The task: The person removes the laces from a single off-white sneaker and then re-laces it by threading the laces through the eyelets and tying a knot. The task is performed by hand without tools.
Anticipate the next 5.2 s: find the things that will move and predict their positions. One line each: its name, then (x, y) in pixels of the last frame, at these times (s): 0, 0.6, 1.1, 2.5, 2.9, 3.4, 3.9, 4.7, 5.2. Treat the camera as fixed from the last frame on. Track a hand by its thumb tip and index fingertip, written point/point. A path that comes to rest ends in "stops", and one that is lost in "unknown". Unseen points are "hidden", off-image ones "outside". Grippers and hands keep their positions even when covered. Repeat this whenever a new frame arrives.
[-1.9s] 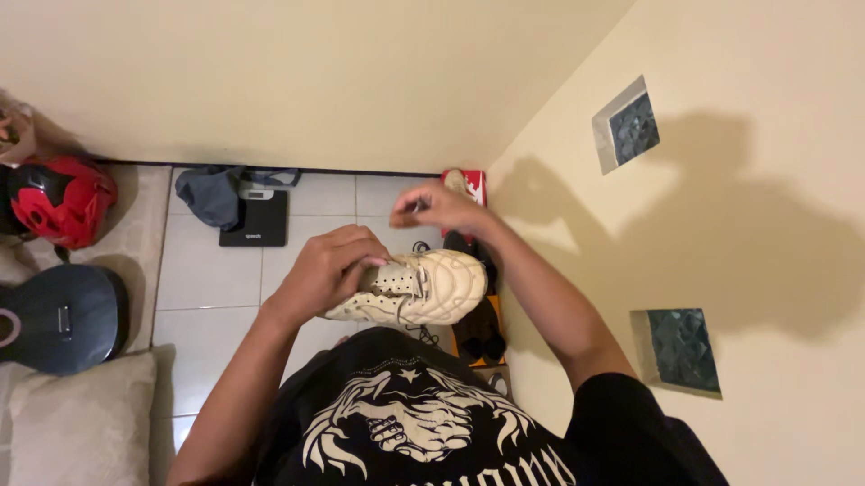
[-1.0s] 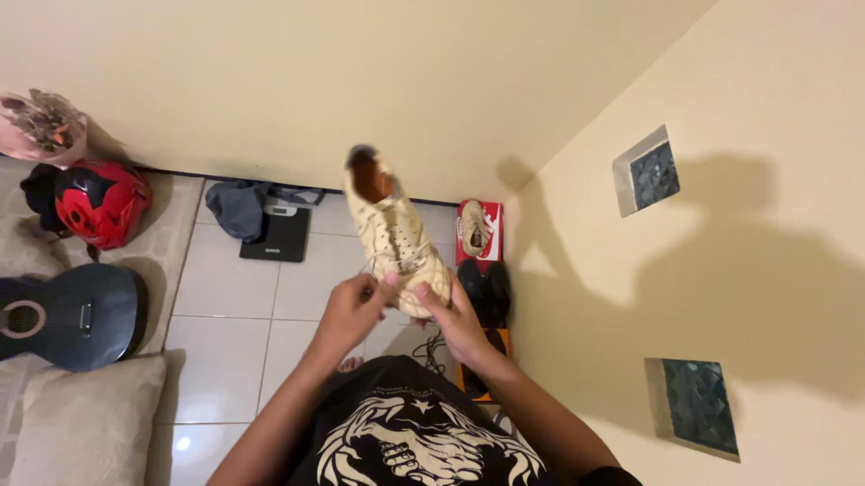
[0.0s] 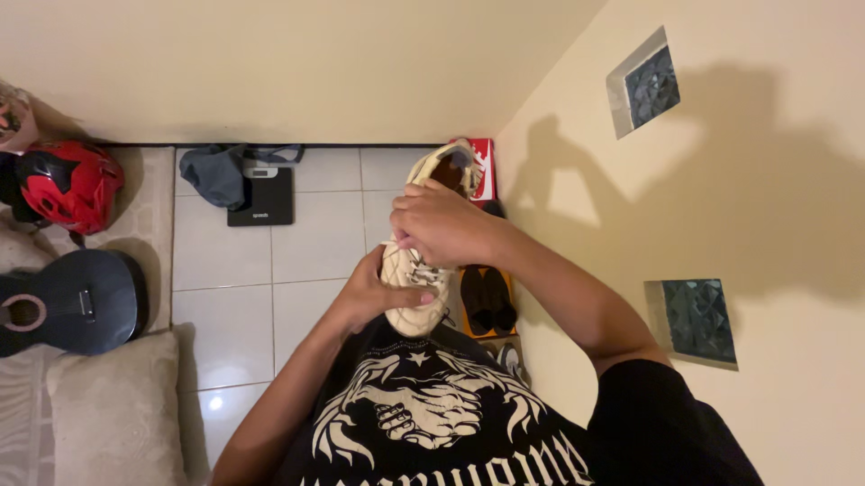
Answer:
off-white sneaker: (422, 267) (427, 266) (428, 240) (425, 224) (424, 241) (416, 263) (413, 258) (375, 262) (352, 225)
off-white shoelace: (419, 271) (416, 270) (421, 254) (419, 259) (406, 279) (416, 288) (416, 288) (404, 272) (433, 219)
left hand: (428, 296)/(415, 253) (427, 295)/(419, 249) (423, 286)/(400, 209) (386, 239)/(387, 200) (379, 281)/(366, 288) (409, 246)/(396, 240) (425, 231)/(412, 232) (364, 232)/(346, 245) (318, 213)/(323, 219)
right hand: (404, 246)/(409, 240) (388, 247)/(379, 245) (448, 198)/(441, 191) (457, 231)/(432, 231) (446, 242)/(428, 238) (433, 252)/(420, 253) (446, 252)/(426, 272) (432, 243)/(428, 269) (499, 220)/(501, 236)

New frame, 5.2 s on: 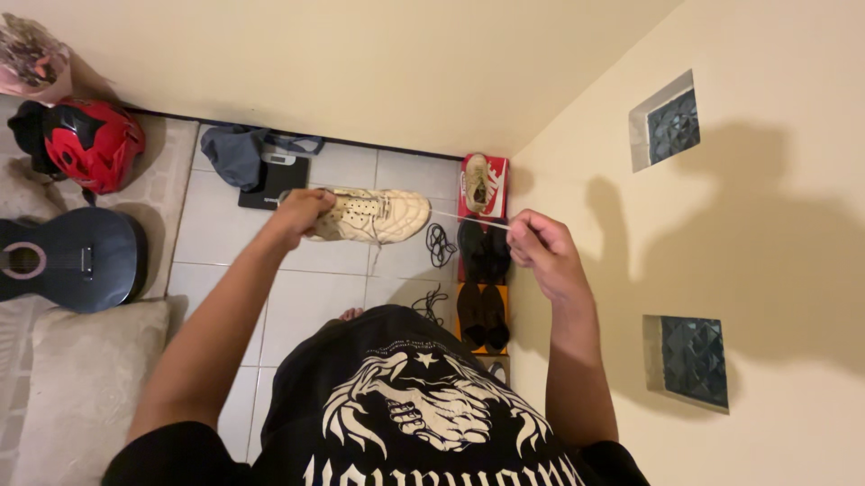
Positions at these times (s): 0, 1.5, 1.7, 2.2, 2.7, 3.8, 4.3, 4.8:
off-white sneaker: (365, 215) (392, 243) (394, 247) (401, 253) (434, 238) (453, 227) (430, 207) (422, 224)
off-white shoelace: (453, 216) (424, 237) (406, 239) (438, 250) (471, 256) (498, 261) (460, 265) (467, 223)
left hand: (333, 198)/(337, 204) (375, 232)/(379, 243) (364, 233)/(348, 234) (407, 278)/(407, 252) (439, 283)/(438, 262) (438, 292)/(463, 276) (414, 259)/(440, 256) (404, 252)/(412, 251)
right hand: (518, 225)/(517, 241) (396, 271)/(397, 271) (402, 271)/(403, 270) (452, 248)/(453, 242) (465, 276)/(470, 270) (459, 288)/(491, 276) (455, 261)/(458, 251) (525, 189)/(524, 191)

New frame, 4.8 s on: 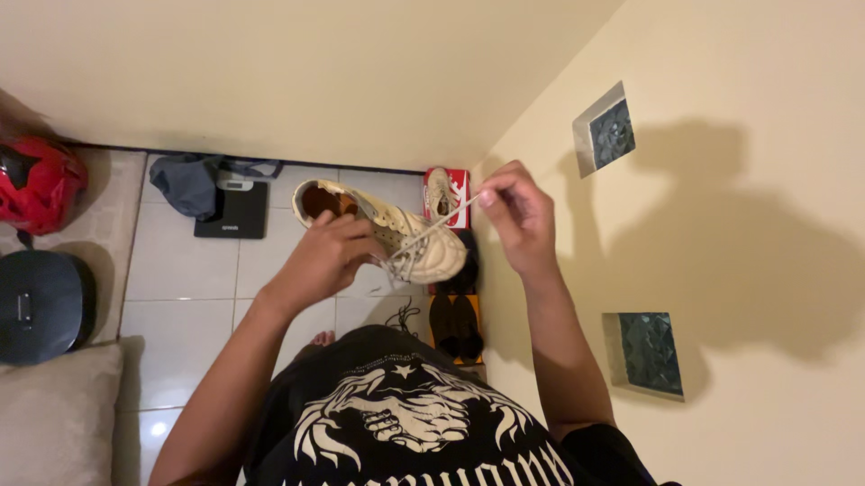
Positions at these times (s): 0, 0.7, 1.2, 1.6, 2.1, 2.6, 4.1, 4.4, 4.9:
off-white sneaker: (388, 234) (359, 247) (354, 249) (346, 240) (328, 196) (359, 207) (371, 250) (368, 265) (383, 285)
off-white shoelace: (430, 229) (425, 216) (422, 218) (368, 237) (343, 223) (389, 211) (404, 259) (394, 269) (407, 282)
left hand: (371, 262)/(380, 260) (348, 266)/(353, 261) (343, 265)/(349, 257) (346, 254)/(345, 241) (336, 216)/(328, 203) (363, 237)/(366, 228) (353, 273)/(360, 271) (364, 296)/(371, 293) (364, 261)/(377, 257)
right hand: (483, 193)/(482, 195) (524, 177)/(523, 175) (513, 187)/(511, 183) (506, 203)/(503, 200) (408, 260)/(401, 263) (398, 229)/(401, 224) (422, 227)/(419, 225) (386, 258)/(391, 249) (405, 260)/(405, 252)

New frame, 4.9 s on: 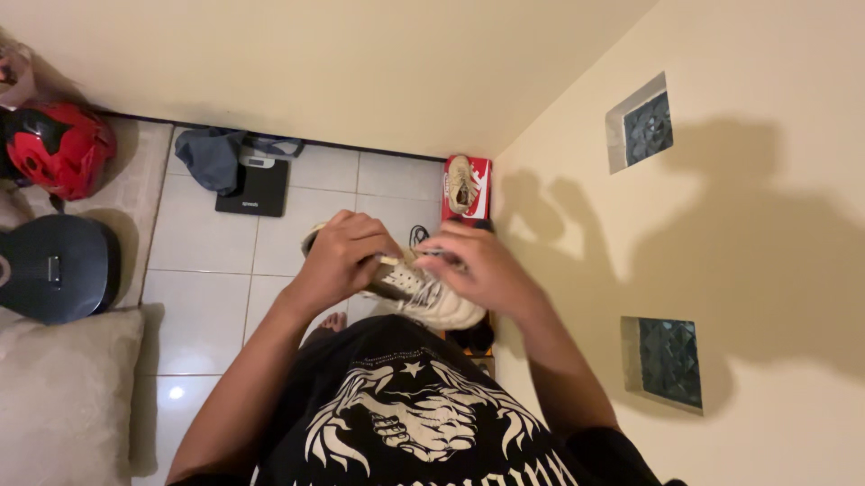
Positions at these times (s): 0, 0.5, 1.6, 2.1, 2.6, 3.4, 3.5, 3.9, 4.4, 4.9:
off-white sneaker: (401, 282) (412, 315) (412, 282) (408, 286) (398, 227) (374, 231) (373, 231) (370, 234) (385, 239) (394, 266)
off-white shoelace: (426, 281) (438, 310) (448, 270) (444, 287) (475, 252) (464, 254) (464, 254) (462, 252) (437, 227) (415, 259)
left hand: (382, 257)/(396, 254) (387, 273)/(403, 278) (404, 243)/(406, 242) (410, 238)/(413, 237) (383, 201)/(384, 199) (359, 207)/(361, 208) (356, 207)/(359, 208) (353, 209)/(356, 210) (369, 212)/(367, 208) (398, 234)/(397, 231)
right hand: (425, 258)/(425, 249) (478, 288)/(435, 268) (449, 244)/(432, 232) (448, 267)/(431, 259) (527, 292)/(545, 295) (528, 287)/(549, 292) (527, 286)/(550, 290) (529, 281)/(552, 288) (536, 223)/(542, 224) (405, 279)/(410, 268)

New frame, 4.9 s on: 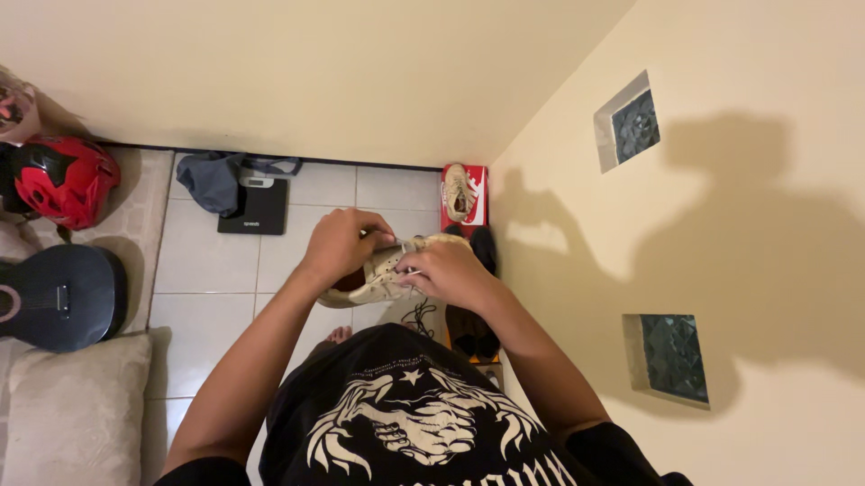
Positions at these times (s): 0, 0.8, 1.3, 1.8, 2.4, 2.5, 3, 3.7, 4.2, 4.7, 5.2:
off-white sneaker: (387, 271) (399, 256) (401, 253) (404, 246) (427, 247) (429, 245) (423, 245) (409, 238) (397, 245) (382, 250) (380, 249)
off-white shoelace: (407, 263) (428, 252) (427, 247) (430, 242) (472, 264) (471, 266) (466, 247) (445, 247) stops
left hand: (389, 239)/(388, 236) (405, 265)/(399, 257) (403, 263)/(397, 253) (404, 267)/(399, 258) (421, 308)/(424, 294) (422, 310)/(427, 293) (429, 309)/(428, 289) (397, 277)/(414, 271) (387, 258)/(396, 260) (369, 260)/(375, 257) (370, 256)/(374, 255)
right hand: (398, 284)/(402, 272) (425, 272)/(430, 240) (435, 267)/(434, 264) (418, 269)/(425, 267) (431, 307)/(452, 284) (431, 307)/(439, 286) (428, 301)/(433, 273) (428, 281)/(427, 266) (492, 227)/(504, 224) (509, 227)/(530, 225) (500, 234)/(525, 237)

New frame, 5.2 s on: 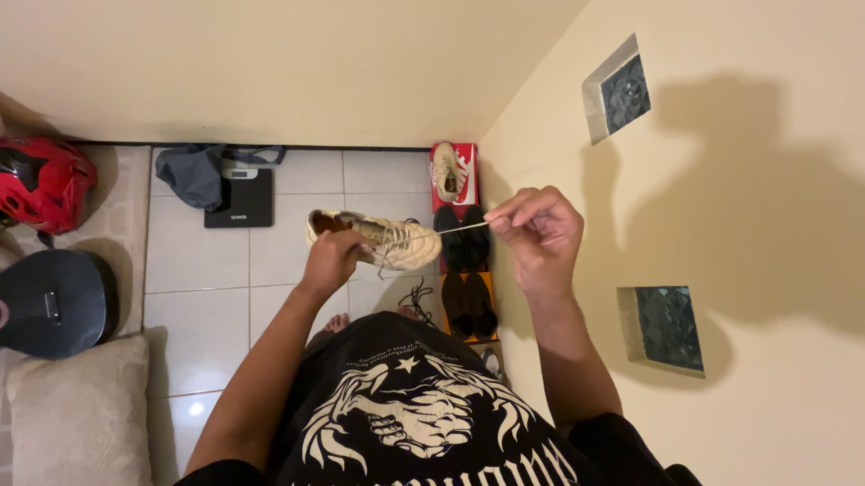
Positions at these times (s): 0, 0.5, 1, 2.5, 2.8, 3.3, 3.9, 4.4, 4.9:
off-white sneaker: (374, 240) (343, 187) (387, 191) (410, 214) (400, 220) (415, 290) (414, 305) (405, 299) (365, 269)
off-white shoelace: (435, 232) (389, 262) (377, 179) (415, 218) (422, 227) (440, 281) (429, 299) (430, 290) (444, 249)
left hand: (364, 248)/(368, 246) (332, 189)/(329, 190) (368, 217)/(375, 215) (407, 250)/(411, 244) (396, 250)/(399, 240) (387, 304)/(398, 295) (380, 294)/(389, 274) (380, 269)/(390, 264) (354, 244)/(355, 242)
right hand: (494, 220)/(520, 222) (446, 331)/(442, 329) (438, 237)/(434, 224) (424, 239)/(430, 231) (450, 232)/(452, 231) (461, 231)/(480, 231) (452, 311)/(441, 288) (475, 266)/(484, 262) (552, 204)/(538, 219)

